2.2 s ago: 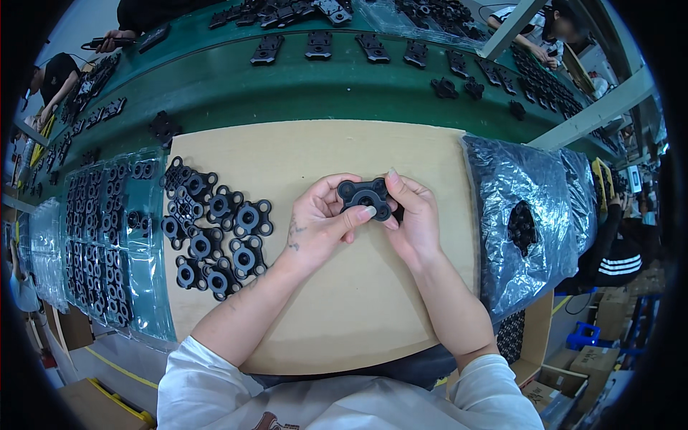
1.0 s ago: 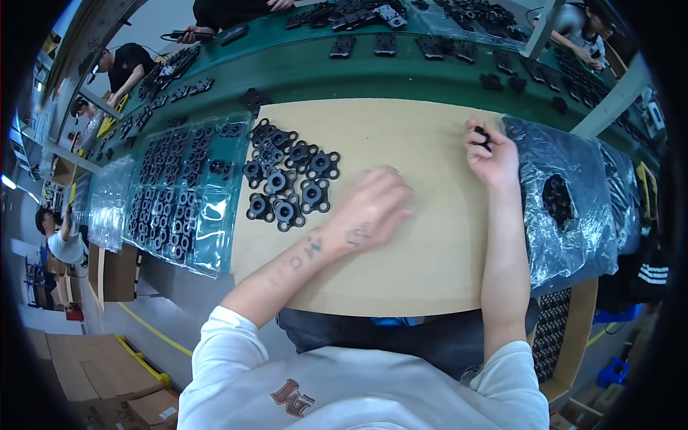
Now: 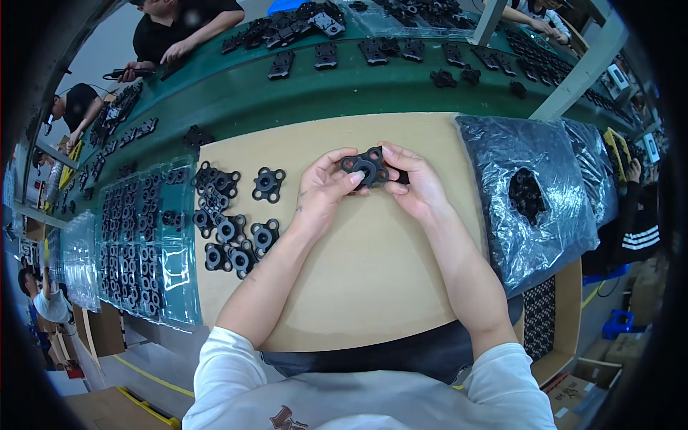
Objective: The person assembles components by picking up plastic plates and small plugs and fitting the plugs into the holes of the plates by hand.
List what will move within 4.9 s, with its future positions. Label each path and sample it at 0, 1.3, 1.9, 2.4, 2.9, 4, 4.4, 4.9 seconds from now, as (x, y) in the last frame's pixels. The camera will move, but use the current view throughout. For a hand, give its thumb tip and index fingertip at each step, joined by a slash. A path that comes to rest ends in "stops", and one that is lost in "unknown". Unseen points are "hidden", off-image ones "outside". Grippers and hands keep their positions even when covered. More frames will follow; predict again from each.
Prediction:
black four-hole plastic plate: (365, 169) (364, 177) (347, 178) (356, 178) stops
handful of small black plugs: (400, 175) (399, 180) (402, 171) (401, 172) (388, 172) (389, 184) stops
left hand: (357, 176)/(355, 152) (359, 180)/(358, 157) (342, 172)/(344, 150) (351, 179)/(351, 154) stops
right hand: (389, 151)/(380, 145) (390, 154)/(378, 143) (399, 154)/(387, 143) (399, 158)/(389, 143) (392, 156)/(380, 140) (386, 153)/(371, 154) (380, 155)/(366, 158) (379, 157)/(373, 170)

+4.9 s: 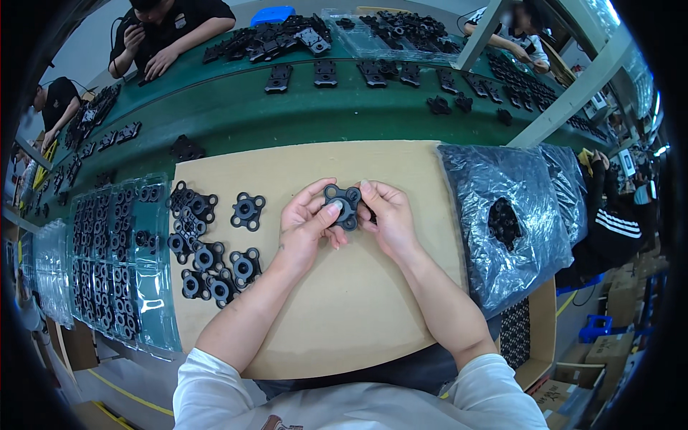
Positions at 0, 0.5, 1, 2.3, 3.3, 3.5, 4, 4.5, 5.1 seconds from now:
handful of small black plugs: (372, 215) (377, 216) (375, 206) (377, 219) (379, 219) (378, 219) (376, 196) hidden hidden
right hand: (363, 187)/(356, 200) (365, 187)/(363, 199) (374, 178)/(367, 176) (366, 190)/(354, 187) (367, 191)/(359, 179) (370, 189)/(361, 177) (378, 182)/(368, 172) (364, 193)/(350, 189) (362, 192)/(352, 199)

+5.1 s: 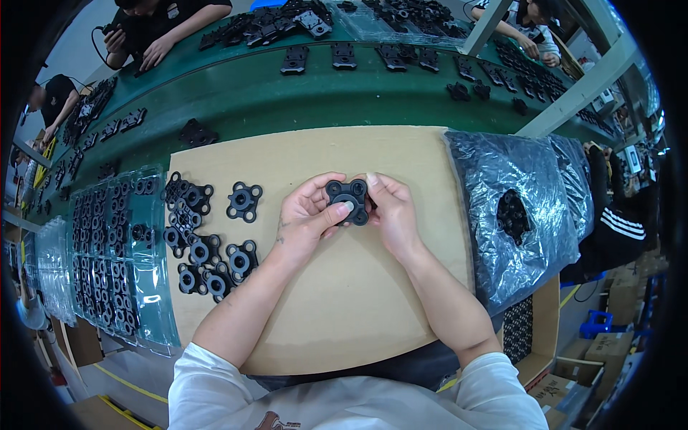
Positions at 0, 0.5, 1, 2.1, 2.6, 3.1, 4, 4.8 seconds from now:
black four-hole plastic plate: (243, 201) (243, 201) (243, 201) (243, 201) (243, 201) (243, 201) (243, 201) (255, 190)
right hand: (365, 181)/(355, 189) (365, 183)/(359, 187) (367, 182)/(357, 183) (572, 413)/(578, 408) (616, 368)/(620, 365) (583, 392)/(585, 389) (585, 233)/(577, 222) (494, 215)/(497, 207)

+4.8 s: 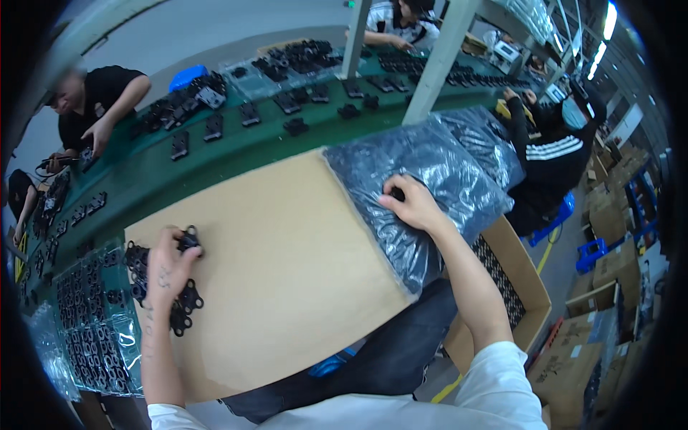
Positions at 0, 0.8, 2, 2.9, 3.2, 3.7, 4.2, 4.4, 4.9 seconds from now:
black four-hole plastic plate: (189, 243) (252, 240) (240, 240) (238, 239) (239, 242) (238, 240) (226, 247) (225, 246) (232, 246)
handful of small black plugs: (397, 193) (412, 168) (265, 230) (262, 232) (264, 221) (264, 227) (273, 221) stops
left hand: (194, 254)/(184, 241) (242, 236)/(244, 228) (236, 233)/(232, 211) (233, 232)/(226, 215) (233, 235)/(227, 218) (230, 235)/(226, 217) (228, 236)/(221, 221) (231, 238)/(220, 223) (239, 240)/(224, 216)
right hand: (386, 200)/(389, 192) (394, 163)/(394, 157) (250, 215)/(243, 210) (250, 217)/(243, 219) (247, 217)/(243, 221) (247, 217)/(244, 218) (264, 202)/(254, 204) (257, 208)/(250, 208) (253, 212)/(250, 208)

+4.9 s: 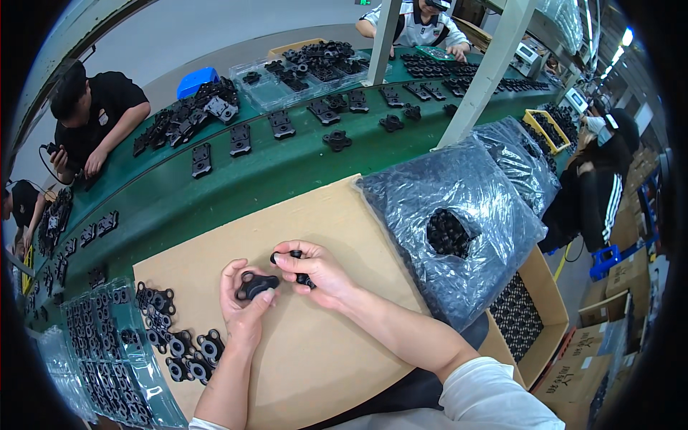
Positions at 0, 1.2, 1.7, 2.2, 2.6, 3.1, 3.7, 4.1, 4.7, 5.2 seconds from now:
black four-hole plastic plate: (256, 286) (266, 283) (252, 288) (260, 284) (258, 286) (256, 284) (272, 274) (279, 278) (288, 267) (273, 278)
left hand: (267, 292)/(247, 264) (270, 294)/(252, 258) (254, 287)/(240, 254) (259, 287)/(248, 263) (255, 286)/(247, 266) (253, 288)/(244, 262) (257, 282)/(255, 257) (267, 288)/(262, 259) (273, 281)/(263, 254) (267, 282)/(260, 258)
right hand: (281, 258)/(277, 252) (275, 265)/(270, 268) (286, 247)/(273, 247) (277, 264)/(267, 263) (269, 271)/(265, 268) (273, 275)/(269, 275) (286, 248)/(275, 247) (290, 248)/(275, 247) (288, 254)/(278, 257) (281, 258)/(274, 267)

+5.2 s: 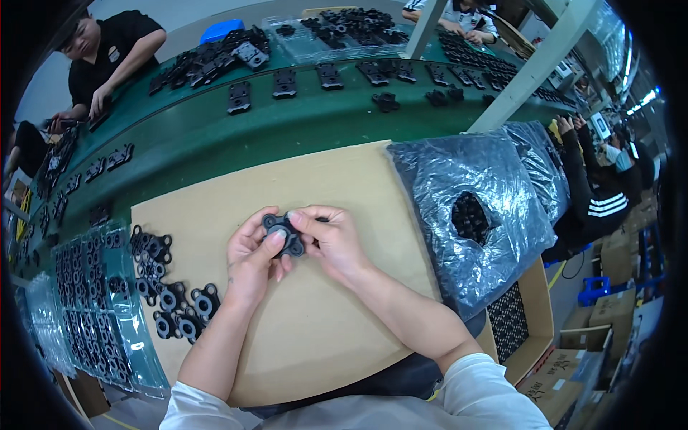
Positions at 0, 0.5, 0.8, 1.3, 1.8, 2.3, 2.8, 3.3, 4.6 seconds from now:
black four-hole plastic plate: (283, 234) (244, 235) (273, 233) (336, 127) stops
black four-hole plastic plate: (205, 302) (205, 302) (205, 302) (205, 302) (205, 302) (205, 302) hidden hidden (262, 231)
handful of small black plugs: (320, 223) (382, 191) (380, 193) (376, 197) (394, 194) (333, 232) (390, 213) hidden (309, 214)
left hand: (281, 237)/(276, 210) (251, 232)/(242, 199) (275, 240)/(256, 202) (248, 221)/(247, 211) (240, 234)/(223, 258) (262, 247)/(238, 259) (235, 237)/(217, 251) (275, 273)/(262, 280) (265, 240)/(259, 208)
right hand: (301, 213)/(291, 221) (383, 165)/(375, 159) (299, 212)/(290, 220) (380, 159)/(370, 152) (407, 162)/(397, 155) (322, 200)/(324, 220) (360, 190)/(377, 214) (280, 222)/(280, 238) (290, 215)/(284, 203)

